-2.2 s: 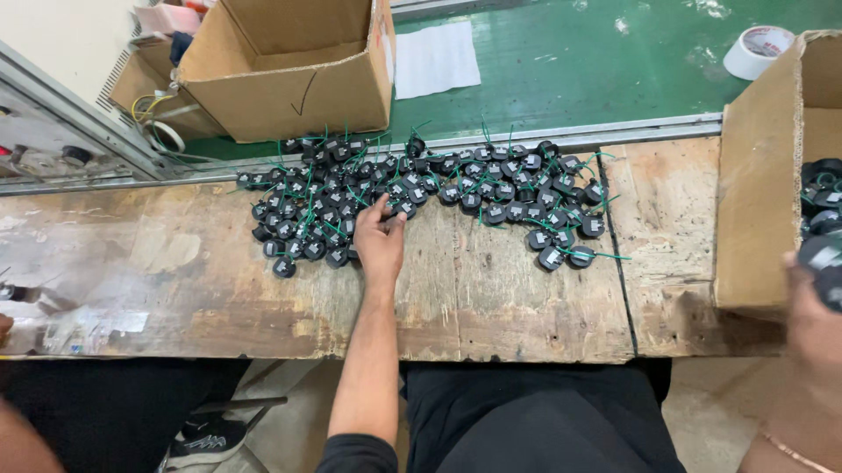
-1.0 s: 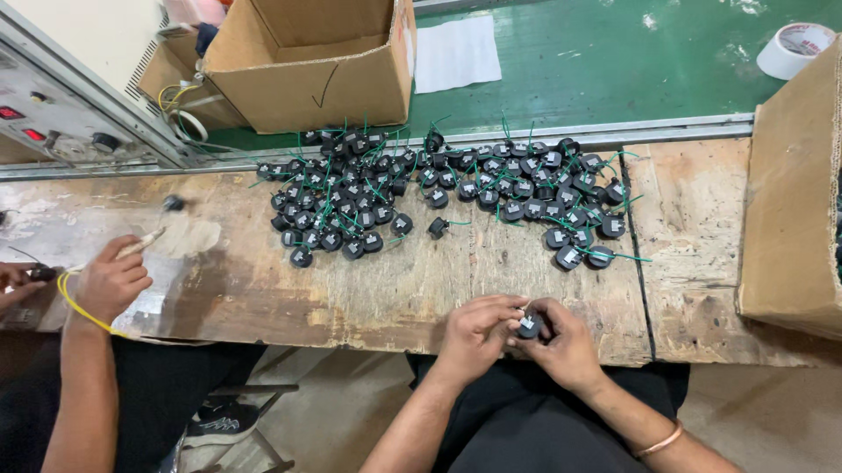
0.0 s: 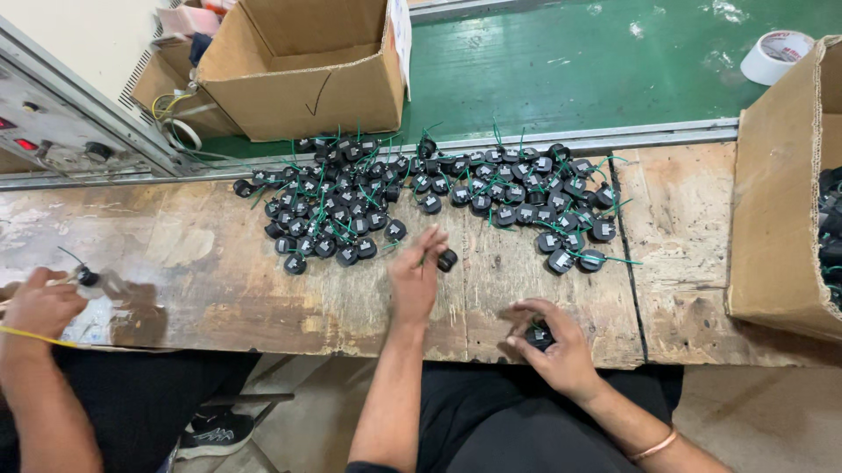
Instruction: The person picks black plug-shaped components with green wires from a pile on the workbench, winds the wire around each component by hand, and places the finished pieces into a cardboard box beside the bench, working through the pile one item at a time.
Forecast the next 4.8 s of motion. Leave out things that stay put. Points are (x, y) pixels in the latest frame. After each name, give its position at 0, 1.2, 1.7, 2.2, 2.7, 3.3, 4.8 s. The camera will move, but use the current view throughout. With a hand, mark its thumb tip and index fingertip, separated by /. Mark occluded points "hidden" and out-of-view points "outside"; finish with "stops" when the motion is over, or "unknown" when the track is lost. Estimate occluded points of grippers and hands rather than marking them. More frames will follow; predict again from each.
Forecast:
black component with green wire: (446, 260) (537, 337) hidden hidden hidden hidden hidden
bunch of black components with green wires: (338, 235) (338, 235) (339, 230) (364, 233) (488, 255) (475, 263) (475, 263)
bunch of black components with green wires: (339, 154) (339, 154) (339, 154) (339, 154) (339, 154) (344, 154) (368, 221)
left hand: (444, 246)/(446, 226) (495, 324)/(485, 318) (358, 222)/(307, 209) (387, 232)/(349, 204) (517, 267)/(490, 223) (375, 114)/(312, 115) (401, 158)/(401, 139)
right hand: (514, 339)/(521, 299) (514, 349)/(524, 328) (784, 275)/(816, 240) (513, 338)/(507, 312) (494, 340)/(483, 318) (495, 337)/(491, 328) (492, 351)/(488, 345)

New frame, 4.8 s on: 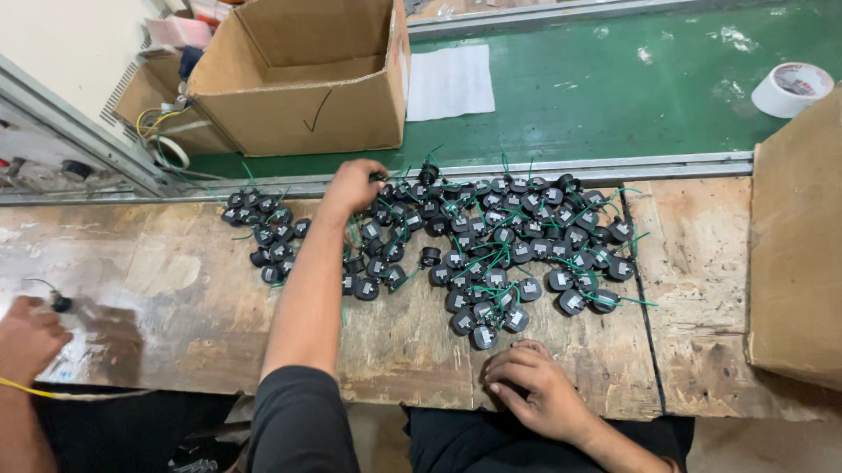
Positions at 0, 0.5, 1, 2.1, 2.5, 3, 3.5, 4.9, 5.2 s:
open cardboard box with check mark: (300, 79) (300, 79) (299, 89) (306, 104) stops
black component with green wire: hidden hidden hidden hidden (404, 321) (506, 371) (513, 391) (517, 386) hidden
black component with green wire: hidden hidden hidden hidden hidden hidden hidden (454, 353) (519, 382)
left hand: (402, 181)/(401, 161) (360, 111)/(350, 73) (355, 144)/(339, 127) (451, 315)/(434, 287) (413, 334)/(406, 313) (514, 379)/(508, 364) (513, 385)/(502, 371) (490, 356)/(471, 351) (515, 384)/(509, 370)
right hand: (495, 388)/(491, 382) (489, 400)/(484, 396) (486, 397)/(482, 393) (513, 391)/(510, 386) (516, 394)/(511, 390) (506, 398)/(505, 349) (500, 403)/(506, 382) (498, 399)/(503, 375) (502, 397)/(503, 371)

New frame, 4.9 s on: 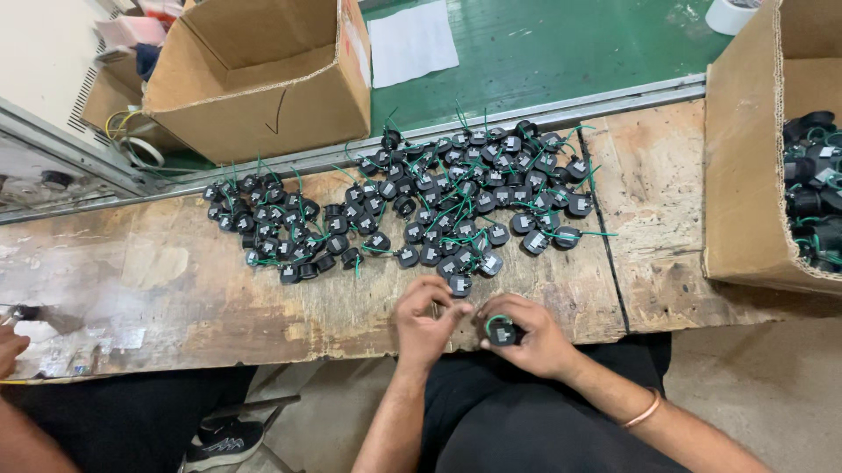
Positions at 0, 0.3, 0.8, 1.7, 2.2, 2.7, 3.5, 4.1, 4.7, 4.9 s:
black component with green wire: (438, 309) (501, 327) (506, 332) (509, 322) hidden hidden hidden hidden hidden hidden
black component with green wire: (459, 284) (459, 284) (459, 284) (488, 311) (492, 342) (815, 245) hidden hidden hidden hidden
black component with green wire: hidden hidden hidden hidden hidden (442, 277) (512, 324) (504, 333) (516, 323) (519, 322)
black component with green wire: hidden hidden hidden hidden hidden hidden hidden (431, 285) (498, 321) (496, 317)
left hand: (472, 307)/(454, 304) (497, 328)/(489, 316) (511, 328)/(499, 319) (472, 296)/(474, 289) (492, 335)/(474, 324) (457, 276)/(445, 253) (502, 314)/(504, 307) (452, 282)/(440, 267) (494, 305)/(493, 296) (493, 320)/(480, 310)
right hand: (484, 345)/(486, 322) (488, 344)/(487, 319) (500, 345)/(490, 323) (491, 343)/(488, 300) (488, 354)/(483, 328) (726, 254)/(758, 234) (507, 347)/(500, 307) (490, 345)/(489, 319) (498, 337)/(492, 299) (503, 336)/(498, 305)

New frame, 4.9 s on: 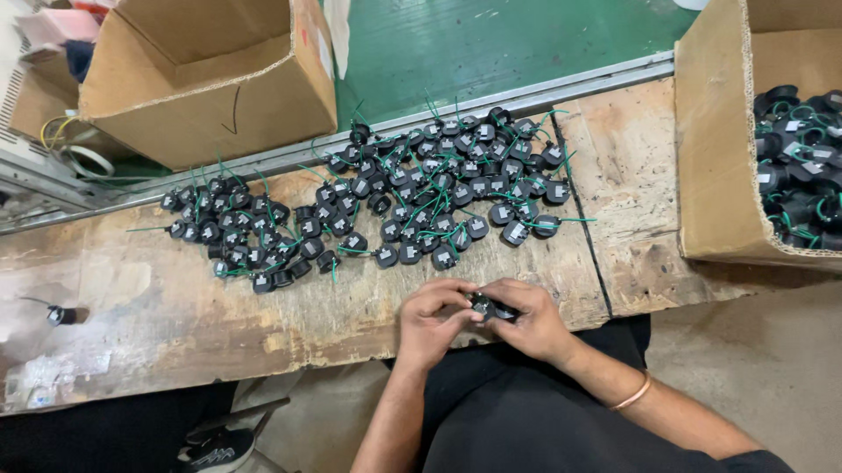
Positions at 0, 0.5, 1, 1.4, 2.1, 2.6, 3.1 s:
black component with green wire: (480, 309) (511, 293) (507, 308) (511, 309) (510, 305) (491, 284) (495, 293)
black component with green wire: (445, 256) (446, 259) (486, 312) (498, 312) (490, 309) (509, 294) (521, 298)
black component with green wire: (385, 256) (385, 256) (385, 256) (385, 256) (385, 256) (385, 256) (426, 293)
left hand: (478, 312)/(464, 303) (464, 258)/(451, 243) (474, 301)/(473, 292) (489, 310)/(482, 301) (485, 319)/(483, 307) (397, 270)/(387, 272) (429, 289)/(419, 281)
right hand: (489, 327)/(482, 297) (496, 304)/(497, 272) (485, 335)/(478, 294) (485, 333)/(489, 298) (489, 330)/(488, 293) (505, 321)/(499, 289) (495, 321)/(482, 287)

